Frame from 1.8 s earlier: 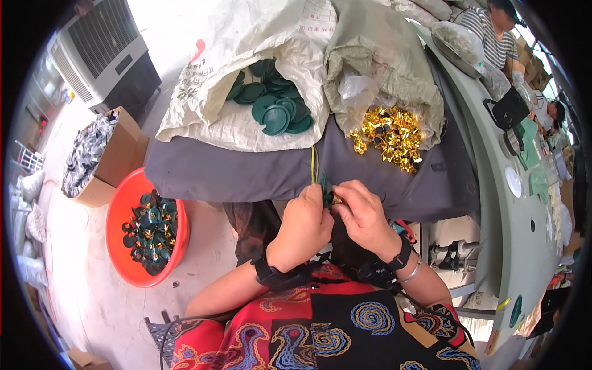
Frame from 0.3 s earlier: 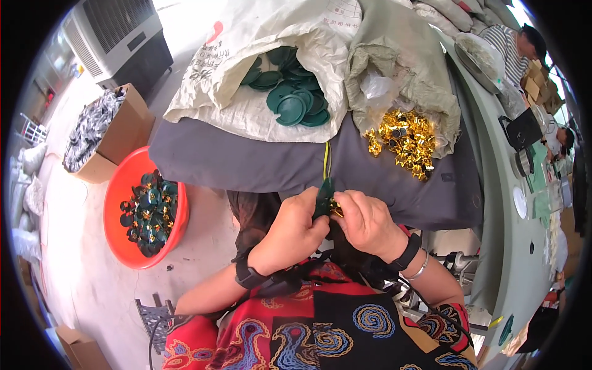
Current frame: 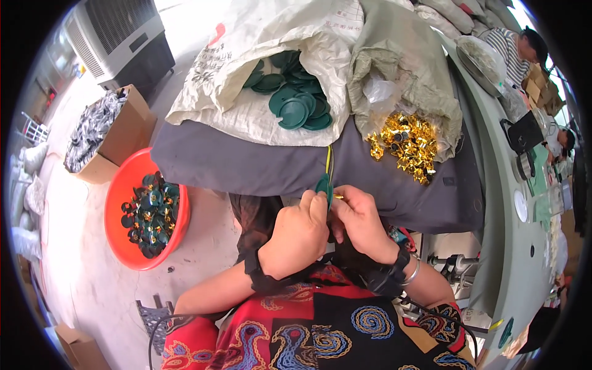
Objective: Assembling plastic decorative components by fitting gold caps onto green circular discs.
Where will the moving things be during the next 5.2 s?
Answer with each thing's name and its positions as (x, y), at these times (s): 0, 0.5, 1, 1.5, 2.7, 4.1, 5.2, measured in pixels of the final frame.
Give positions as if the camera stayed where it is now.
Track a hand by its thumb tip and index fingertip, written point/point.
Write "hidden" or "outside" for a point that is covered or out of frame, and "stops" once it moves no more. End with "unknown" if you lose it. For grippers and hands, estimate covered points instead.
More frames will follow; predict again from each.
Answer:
green plastic disc: (324, 190) (303, 194) (312, 187) (286, 176) hidden hidden hidden
gold cap: (338, 197) (331, 193) (325, 189) (295, 188) hidden hidden hidden
green plastic disc: hidden hidden hidden hidden hidden (294, 121) (338, 180)
left hand: (317, 219)/(323, 202) (305, 211)/(311, 207) (312, 207)/(314, 200) (284, 194)/(285, 192) (138, 258)/(137, 255) (286, 144)/(289, 124) (334, 189)/(340, 188)
right hand: (329, 199)/(327, 202) (319, 212)/(322, 198) (322, 191)/(323, 186) (348, 167)/(345, 164) (343, 174)/(344, 168) (369, 156)/(371, 145) (363, 199)/(358, 186)

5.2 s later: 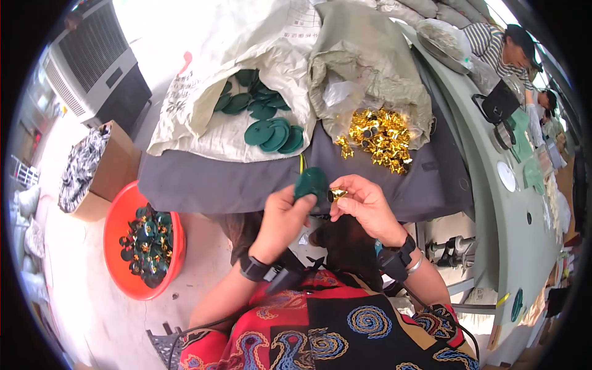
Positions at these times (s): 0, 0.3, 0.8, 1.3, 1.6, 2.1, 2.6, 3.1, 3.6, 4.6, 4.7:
green plastic disc: (312, 186) (315, 198) (314, 202) hidden hidden hidden hidden hidden hidden hidden hidden
gold cap: (337, 194) (332, 202) (323, 214) hidden hidden hidden hidden hidden hidden hidden hidden
green plastic disc: (258, 133) (258, 133) (258, 133) (258, 133) (258, 133) (258, 136) (239, 148) (248, 158) (322, 197) (281, 195) (260, 190)
gold cap: hidden hidden hidden hidden hidden hidden hidden hidden (340, 199) (291, 204) (269, 197)
left hand: (309, 194)/(315, 193) (320, 212)/(324, 209) (311, 227)/(311, 210) (143, 220)/(142, 217) (235, 158)/(231, 144) (262, 145)/(245, 121) (235, 156)/(228, 143) (246, 163)/(247, 158) (324, 208)/(329, 198) (273, 215)/(272, 209) (260, 213)/(258, 207)
right hand: (339, 199)/(333, 188) (328, 210)/(330, 194) (323, 204)/(322, 217) (347, 176)/(340, 180) (343, 181)/(344, 176) (345, 168)/(351, 149) (334, 152)/(337, 143) (342, 165)/(344, 160) (340, 206)/(337, 190) (320, 196)/(321, 199) (322, 191)/(325, 191)

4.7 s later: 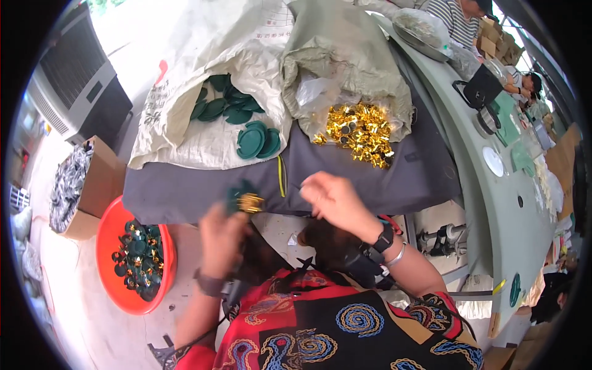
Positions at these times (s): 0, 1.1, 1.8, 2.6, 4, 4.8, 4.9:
green plastic disc: (251, 141) (250, 137) (230, 142) (307, 193) (287, 204) hidden hidden
left hand: (242, 219)/(240, 213) (239, 152)/(236, 137) (219, 151)/(215, 152) (311, 205)/(317, 202) (279, 218)/(278, 214) (143, 204)/(137, 195) (184, 171)/(180, 159)
right hand: (302, 192)/(306, 191) (344, 163)/(348, 157) (338, 159)/(341, 152) (324, 197)/(318, 186) (283, 204)/(283, 197) (342, 157)/(343, 157) (342, 158)/(343, 158)

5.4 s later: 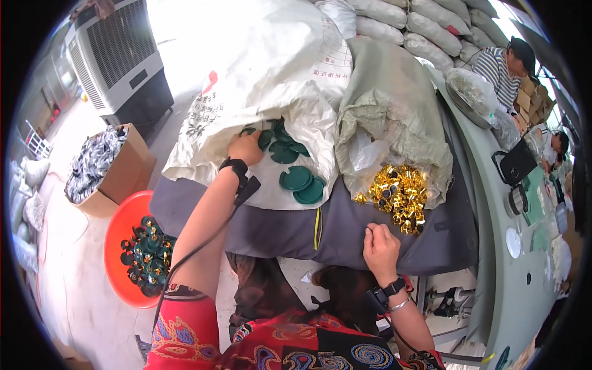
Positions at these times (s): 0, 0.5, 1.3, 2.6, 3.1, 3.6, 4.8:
green plastic disc: hidden hidden hidden (291, 212) (291, 213) (290, 212) (332, 255)
gold cap: hidden hidden hidden hidden (361, 208) (360, 235) (344, 255)
left hand: (254, 151)/(259, 133) (283, 178)/(292, 159) (273, 188)/(281, 176) (293, 216)/(281, 221) (294, 216)/(283, 221) (293, 214)/(294, 214) (330, 272)/(329, 263)
right hand: (368, 230)/(371, 228) (363, 232)/(365, 233) (353, 228)/(356, 226) (371, 208)/(374, 196) (364, 213)/(367, 209) (358, 238)/(361, 232) (339, 260)/(342, 252)

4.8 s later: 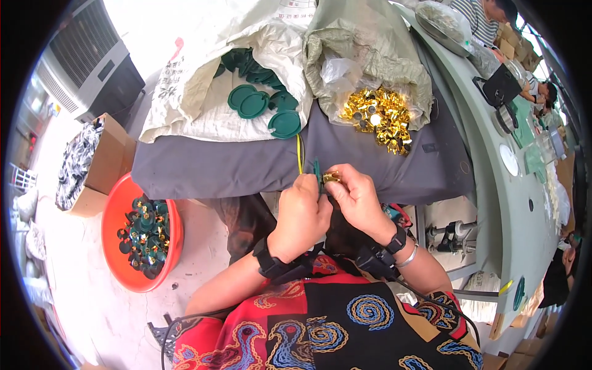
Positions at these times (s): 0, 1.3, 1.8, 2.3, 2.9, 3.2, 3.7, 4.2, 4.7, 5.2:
green plastic disc: (285, 124) (285, 124) (274, 119) (278, 140) (297, 155) (296, 153) (294, 151) (277, 145) (279, 139) (284, 141)
left hand: (319, 197)/(316, 186) (205, 162)/(204, 153) (268, 137)/(265, 122) (270, 145)/(271, 148) (297, 161)/(302, 161) (298, 161)/(302, 159) (299, 159)/(304, 159) (280, 158)/(282, 161) (277, 152)/(276, 157) (274, 150)/(270, 151)
right hand: (326, 182)/(329, 174) (380, 151)/(387, 143) (362, 156)/(366, 153) (363, 156)/(367, 154) (314, 163)/(311, 147) (312, 161)/(310, 146) (310, 159)/(309, 146) (283, 160)/(288, 157) (270, 149)/(277, 147) (273, 150)/(276, 149)

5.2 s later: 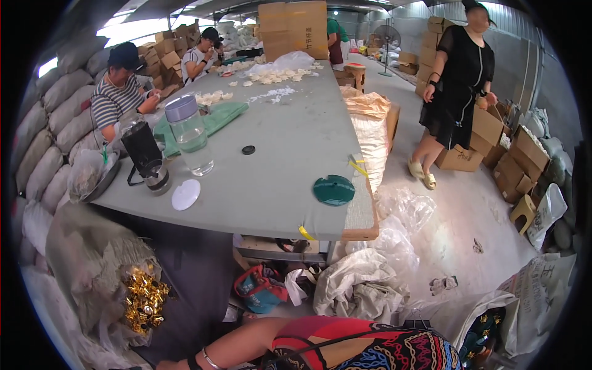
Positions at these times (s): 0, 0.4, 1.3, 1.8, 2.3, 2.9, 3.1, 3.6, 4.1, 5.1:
gold cap: hidden hidden hidden hidden hidden (167, 329) (167, 331) (174, 346) (173, 369) outside
right hand: outside outside outside/(174, 369) outside (162, 320)/(152, 311) (173, 333)/(163, 327) (173, 334)/(160, 330) (180, 346)/(167, 343) (178, 369)/(164, 368) outside/(166, 369)

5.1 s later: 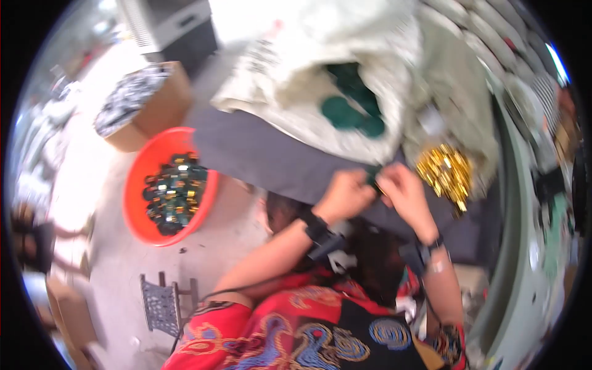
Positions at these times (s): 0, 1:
green plastic disc: (373, 177) (264, 156)
gold cap: (380, 190) (274, 152)
left hand: (372, 189)/(370, 193) (267, 178)/(267, 172)

